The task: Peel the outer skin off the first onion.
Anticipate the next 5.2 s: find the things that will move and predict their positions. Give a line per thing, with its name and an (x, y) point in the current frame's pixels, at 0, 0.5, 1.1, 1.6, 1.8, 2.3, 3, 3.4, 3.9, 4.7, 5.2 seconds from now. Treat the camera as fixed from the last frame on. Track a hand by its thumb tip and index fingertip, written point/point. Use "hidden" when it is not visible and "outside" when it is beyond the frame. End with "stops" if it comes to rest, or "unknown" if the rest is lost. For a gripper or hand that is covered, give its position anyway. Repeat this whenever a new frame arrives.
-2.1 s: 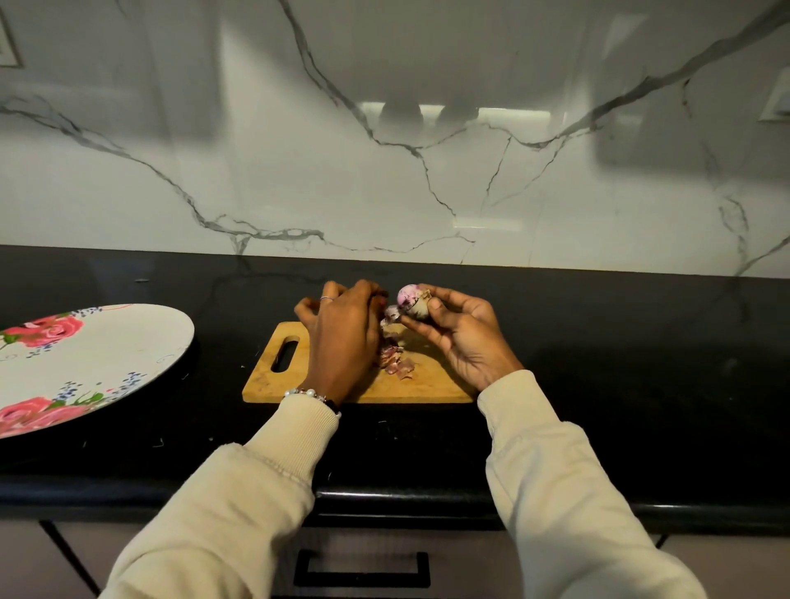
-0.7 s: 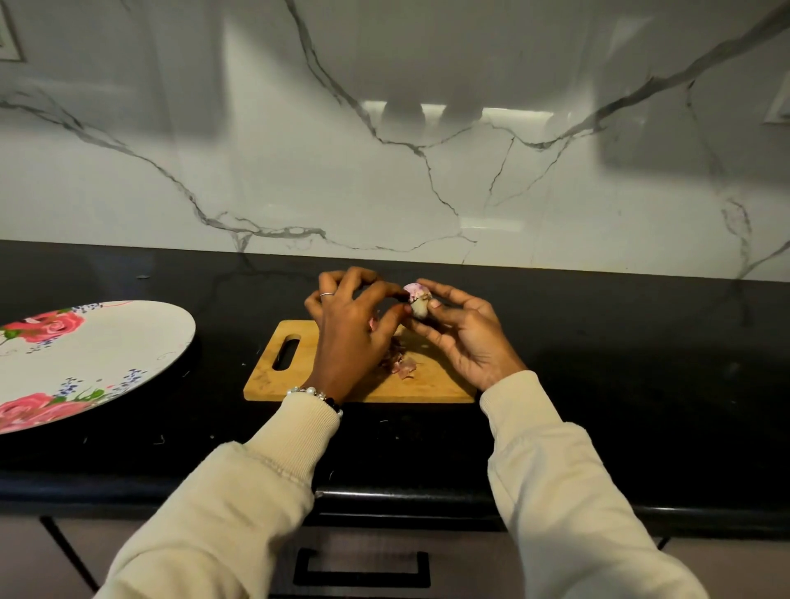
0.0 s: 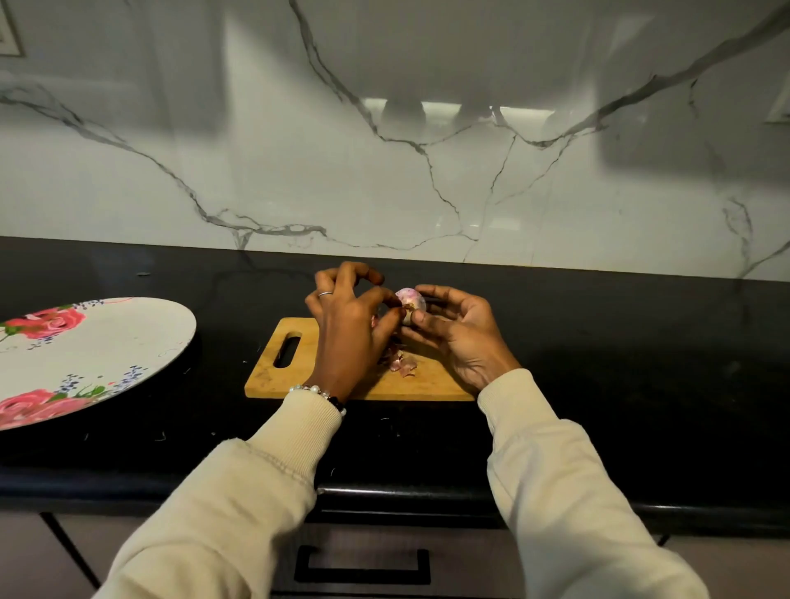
small partly peeled red onion: (411, 305) (410, 308) (425, 301) (415, 309) (414, 311) (424, 297) (437, 292) (427, 295) (413, 303) (412, 303) (431, 292)
left hand: (398, 309)/(392, 301) (405, 308)/(396, 309) (396, 304)/(392, 300) (401, 312)/(398, 297) (396, 314)/(398, 300) (390, 311)/(390, 297) (377, 299)/(380, 291) (395, 302)/(398, 295) (399, 311)/(393, 300) (405, 303)/(398, 302) (386, 300)/(381, 294)
right hand: (411, 317)/(413, 292) (411, 316)/(409, 299) (433, 306)/(426, 300) (421, 308)/(410, 301) (420, 311)/(409, 304) (433, 301)/(426, 297) (449, 303)/(434, 282) (433, 303)/(424, 279) (410, 321)/(412, 291) (413, 316)/(411, 286) (437, 299)/(428, 279)

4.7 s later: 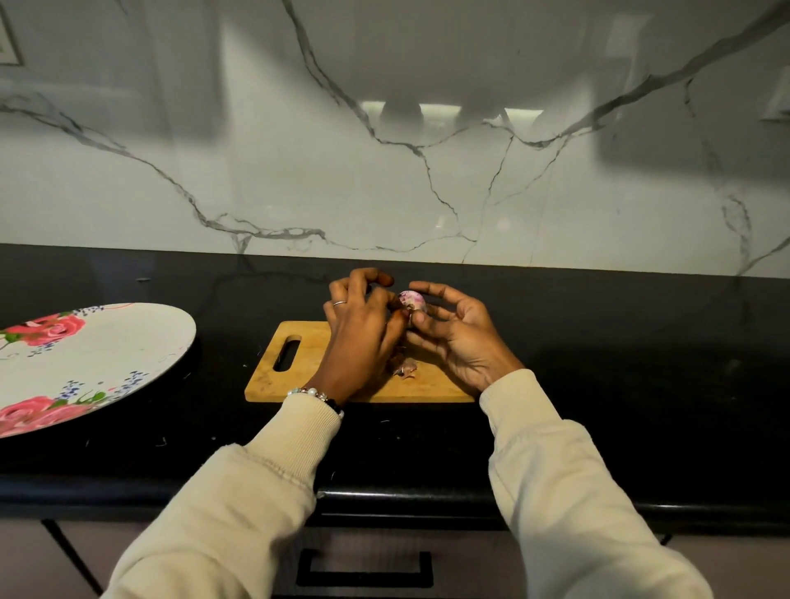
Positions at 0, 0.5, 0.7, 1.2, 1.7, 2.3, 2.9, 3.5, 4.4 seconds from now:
small partly peeled red onion: (411, 305) (430, 294) (427, 295) (415, 306) (416, 311) (431, 296) (418, 304) (414, 306) (428, 299)
left hand: (403, 305)/(397, 304) (385, 302)/(380, 296) (398, 305)/(394, 288) (401, 314)/(396, 302) (403, 314)/(395, 308) (398, 313)/(394, 298) (399, 310)/(397, 299) (400, 312)/(391, 309) (386, 308)/(378, 301)
right hand: (412, 318)/(410, 288) (436, 300)/(427, 280) (434, 298)/(424, 280) (421, 308)/(407, 292) (421, 308)/(408, 297) (439, 295)/(427, 286) (415, 316)/(417, 290) (414, 312)/(418, 293) (439, 298)/(428, 286)

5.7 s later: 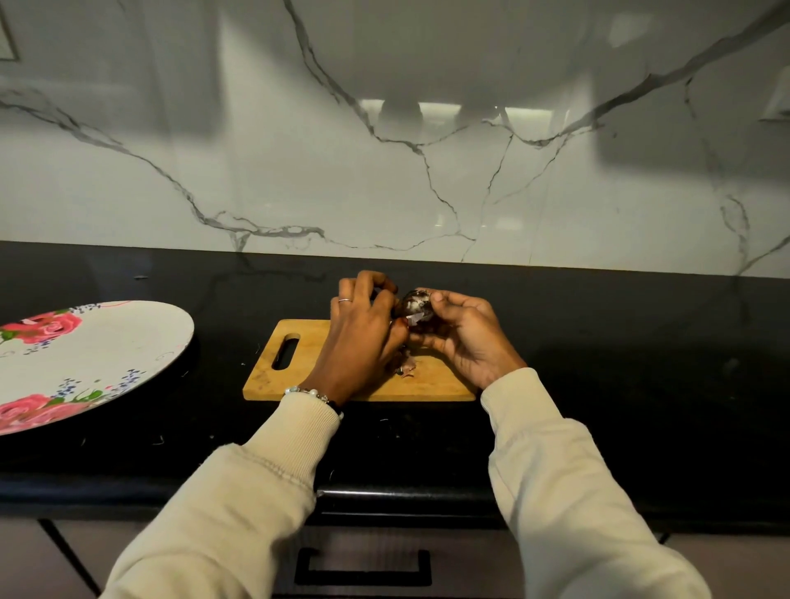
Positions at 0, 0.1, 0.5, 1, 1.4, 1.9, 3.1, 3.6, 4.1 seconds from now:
left hand: (402, 314)/(393, 305) (400, 313)/(391, 305) (388, 307)/(397, 295) (400, 307)/(400, 294) (393, 306)/(390, 301) (394, 306)/(396, 285) (400, 310)/(395, 301) (397, 310)/(393, 309) (376, 305)/(381, 296)
right hand: (430, 298)/(415, 296) (436, 293)/(421, 295) (439, 294)/(427, 291) (417, 307)/(408, 293) (413, 309)/(407, 295) (411, 315)/(410, 292) (419, 301)/(414, 292) (425, 294)/(417, 290) (434, 295)/(422, 285)

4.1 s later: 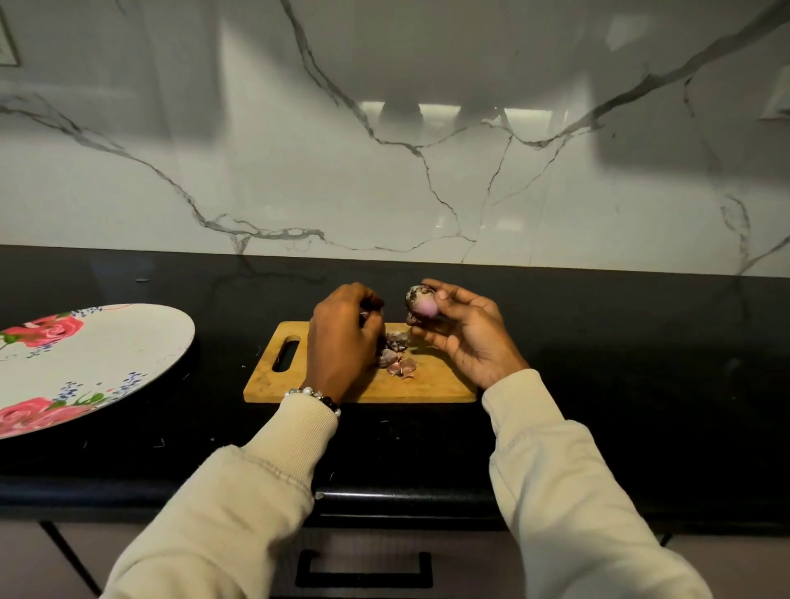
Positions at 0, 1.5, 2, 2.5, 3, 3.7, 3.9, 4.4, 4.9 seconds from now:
small partly peeled red onion: (422, 303) (408, 312) (409, 312) (406, 312) stops
left hand: (376, 308)/(381, 298) (393, 307)/(391, 300) (386, 305)/(391, 294) (387, 306)/(388, 296) (383, 307)/(385, 301) (391, 313)/(390, 308) (386, 310)/(388, 303) (393, 312)/(394, 304) (385, 310)/(379, 314)
right hand: (434, 297)/(422, 287) (404, 329)/(408, 290) (405, 325)/(407, 294) stops

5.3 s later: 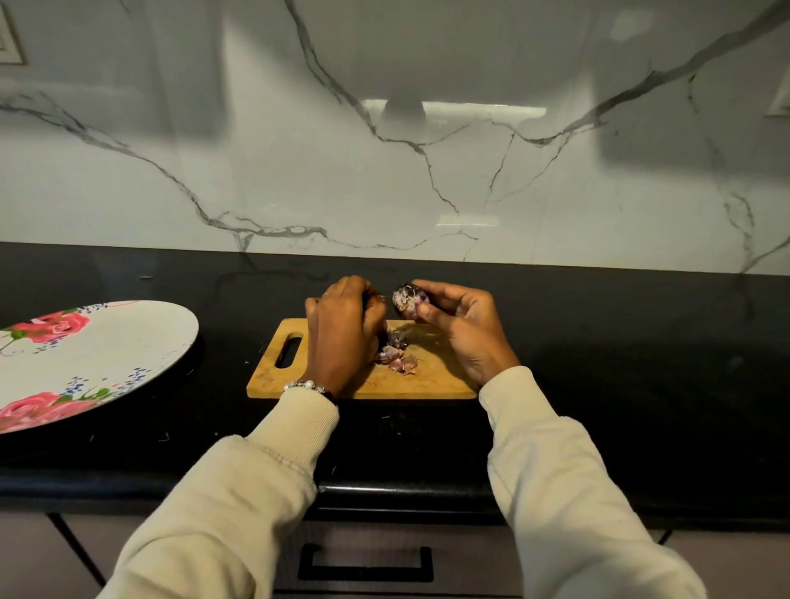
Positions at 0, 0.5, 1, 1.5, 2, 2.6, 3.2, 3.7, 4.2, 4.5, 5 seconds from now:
small partly peeled red onion: (410, 300) (410, 301) (401, 304) (404, 303) (400, 304) (406, 304) (406, 297) (421, 289) (419, 292) (414, 301) (413, 305)
left hand: (373, 295)/(374, 298) (394, 301)/(391, 289) (384, 309)/(388, 301) (390, 306)/(396, 300) (384, 307)/(389, 299) (390, 303)/(387, 293) (366, 299)/(374, 288) (393, 301)/(391, 289) (393, 297)/(383, 301) (403, 301)/(401, 287) (396, 305)/(396, 299)
right hand: (420, 313)/(414, 286) (418, 313)/(415, 286) (410, 319)/(407, 289) (410, 317)/(407, 286) (406, 318)/(405, 289) (413, 314)/(410, 288) (414, 304)/(409, 284) (432, 293)/(426, 273) (429, 292)/(422, 274) (418, 301)/(413, 282) (416, 306)/(409, 288)

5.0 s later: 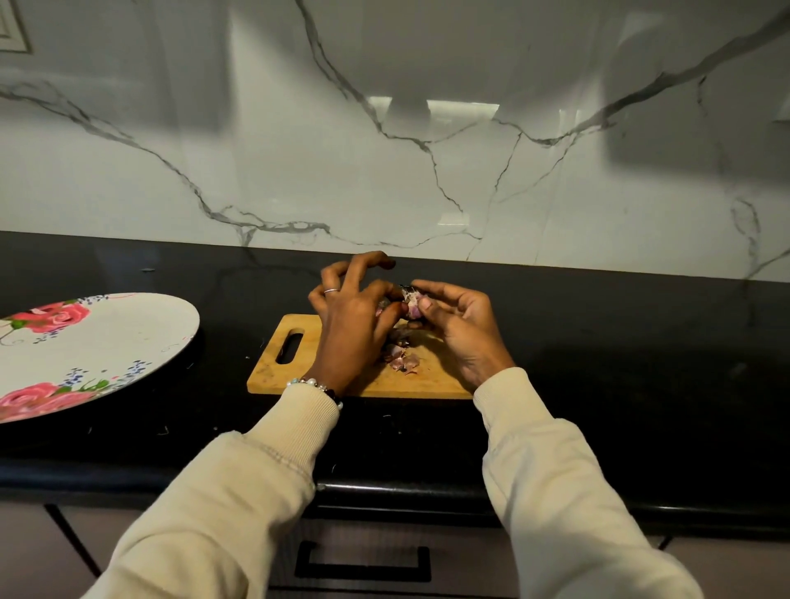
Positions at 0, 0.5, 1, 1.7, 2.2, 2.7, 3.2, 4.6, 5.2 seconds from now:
left hand: (399, 303)/(399, 297) (394, 294)/(399, 295) (399, 310)/(398, 296) (398, 315)/(393, 307) (385, 298)/(391, 285) (402, 314)/(398, 307) (401, 323)/(391, 315) (400, 308)/(393, 269) (405, 310)/(407, 267)
right hand: (419, 305)/(412, 287) (423, 301)/(416, 287) (419, 306)/(411, 292) (417, 310)/(409, 298) (423, 302)/(415, 293) (421, 309)/(411, 306) (419, 312)/(408, 311) (422, 300)/(414, 301) (419, 305)/(413, 306)

